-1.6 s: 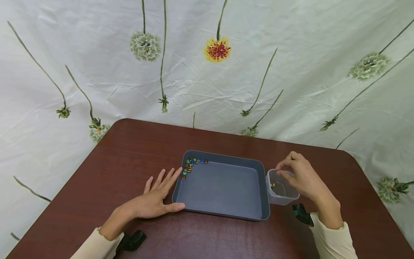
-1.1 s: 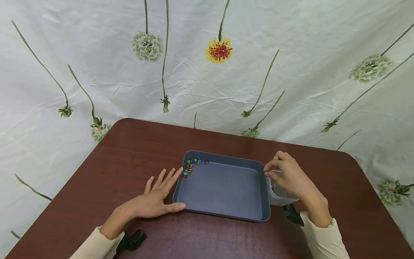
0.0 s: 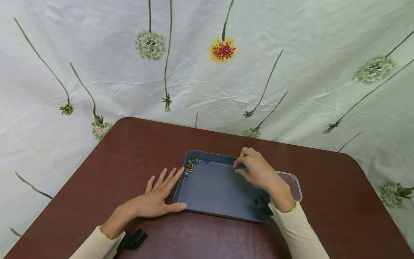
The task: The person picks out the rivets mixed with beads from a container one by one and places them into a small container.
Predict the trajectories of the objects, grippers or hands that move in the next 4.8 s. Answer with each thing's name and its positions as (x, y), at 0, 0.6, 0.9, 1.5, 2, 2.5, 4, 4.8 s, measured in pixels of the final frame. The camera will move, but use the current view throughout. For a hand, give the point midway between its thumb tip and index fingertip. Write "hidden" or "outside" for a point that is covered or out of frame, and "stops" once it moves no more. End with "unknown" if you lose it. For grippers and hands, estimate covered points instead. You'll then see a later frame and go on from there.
small metal rivet: hidden hidden hidden hidden hidden (199, 163) (203, 163) (212, 163)
right hand: (226, 171) (210, 166) (203, 163) (194, 161) (191, 162) (191, 163) (195, 163) (205, 163)

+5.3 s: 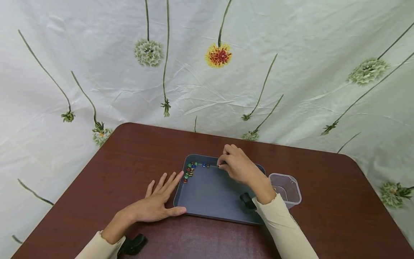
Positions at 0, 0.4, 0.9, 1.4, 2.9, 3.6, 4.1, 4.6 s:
small metal rivet: (219, 166) (233, 166) (254, 171) (270, 180) (271, 186) stops
right hand: (211, 166) (225, 167) (245, 172) (262, 181) (273, 183) (257, 186) (238, 184) (221, 176)

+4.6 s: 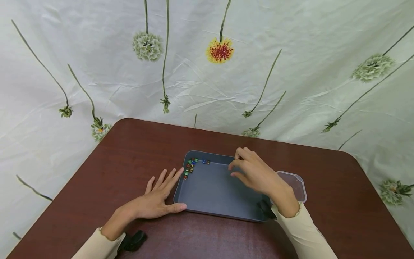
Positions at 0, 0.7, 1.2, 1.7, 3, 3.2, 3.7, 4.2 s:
right hand: (222, 173) (198, 169) (187, 168) (184, 172) (184, 175) (183, 175) (183, 174) (189, 173)

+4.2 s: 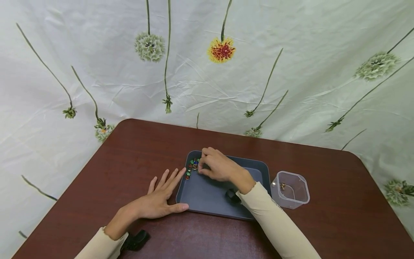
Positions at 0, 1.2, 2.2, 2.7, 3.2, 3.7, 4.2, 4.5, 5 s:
small metal rivet: (199, 170) (237, 161) (275, 171) (282, 175) (286, 179) (289, 180) (274, 195) (274, 195) hidden
right hand: (192, 173) (231, 165) (268, 175) (275, 180) (278, 183) (281, 182) (273, 181) (265, 181) (250, 179)

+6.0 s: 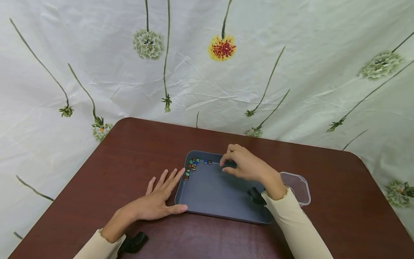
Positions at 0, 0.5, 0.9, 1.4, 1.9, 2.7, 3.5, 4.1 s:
small metal rivet: (194, 169) (194, 169) (194, 169) (194, 170) (194, 171) (202, 164) (229, 163) (247, 167)
right hand: (213, 170) (196, 165) (186, 168) (184, 169) (185, 172) (193, 164) (220, 164) (239, 168)

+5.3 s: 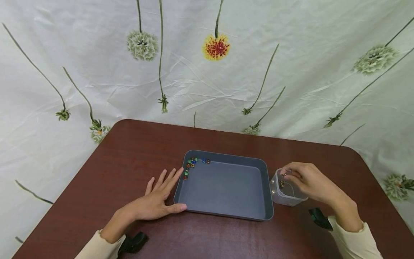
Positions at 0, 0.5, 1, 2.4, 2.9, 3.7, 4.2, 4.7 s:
right hand: (275, 178) (278, 178) (272, 177) (233, 177) (218, 175) (188, 166) (183, 167) (183, 170)

